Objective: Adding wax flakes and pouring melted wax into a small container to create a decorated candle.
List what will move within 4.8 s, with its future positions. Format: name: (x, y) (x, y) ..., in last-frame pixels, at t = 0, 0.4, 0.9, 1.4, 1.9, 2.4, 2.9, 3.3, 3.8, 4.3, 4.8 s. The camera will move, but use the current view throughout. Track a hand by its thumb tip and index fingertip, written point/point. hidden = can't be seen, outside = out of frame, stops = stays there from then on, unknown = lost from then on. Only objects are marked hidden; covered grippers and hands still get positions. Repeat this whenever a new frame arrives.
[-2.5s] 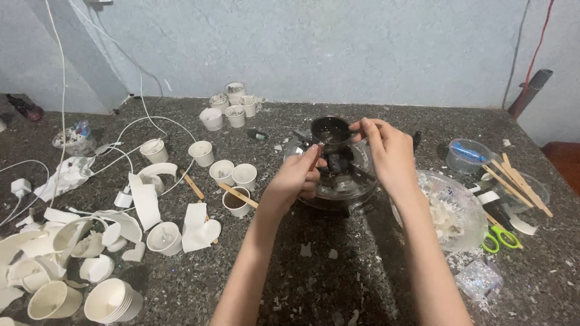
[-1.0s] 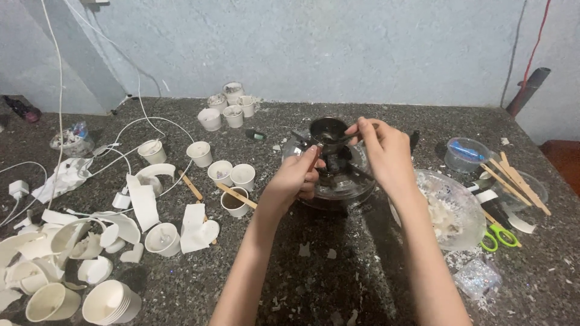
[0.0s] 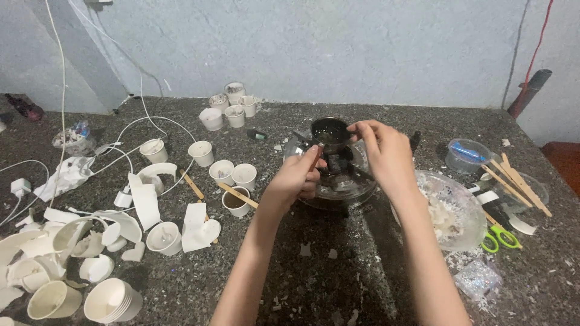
right hand: (361, 125)/(347, 133) (356, 126)/(341, 136) (363, 122)/(345, 136) (370, 121)/(351, 133) (364, 126)/(347, 131) (365, 124)/(347, 133) (356, 126)/(340, 135) (365, 123)/(349, 137) (365, 122)/(347, 134) (371, 119)/(352, 134) (370, 119)/(350, 134)

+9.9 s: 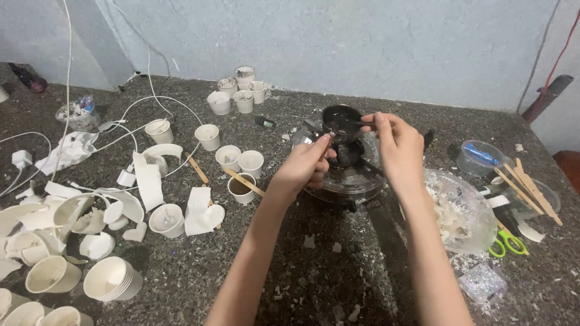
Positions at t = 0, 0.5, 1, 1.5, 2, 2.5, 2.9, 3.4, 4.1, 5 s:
right hand: (382, 114)/(361, 123) (381, 114)/(361, 124) (382, 115)/(363, 123) (382, 112)/(363, 124) (384, 113)/(364, 123) (393, 110)/(374, 122) (402, 113)/(380, 123) (387, 122)/(371, 127) (386, 121)/(369, 125) (389, 116)/(371, 119)

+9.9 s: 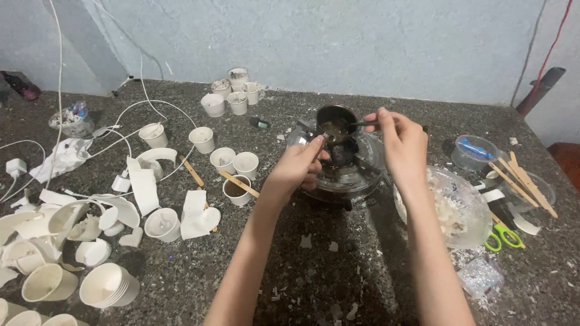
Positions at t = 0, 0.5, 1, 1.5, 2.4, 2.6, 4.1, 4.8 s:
small black melting pot with wooden handle: (336, 123) (338, 128) (338, 128) (338, 128) (338, 126) (336, 126) (381, 231) (377, 233)
metal spoon: (363, 123) (370, 128) (363, 132) (362, 131) (370, 126) (364, 131) (405, 238) (405, 238)
left hand: (320, 137)/(328, 157) (323, 138)/(329, 160) (324, 139)/(329, 161) (324, 139)/(329, 161) (322, 137)/(328, 159) (321, 137)/(328, 158) (380, 263)/(377, 284) (384, 265)/(381, 264)
right hand: (384, 110)/(364, 122) (390, 111)/(370, 125) (378, 115)/(361, 128) (378, 115)/(359, 128) (388, 114)/(369, 125) (380, 119)/(363, 128) outside (386, 316)/(392, 280)

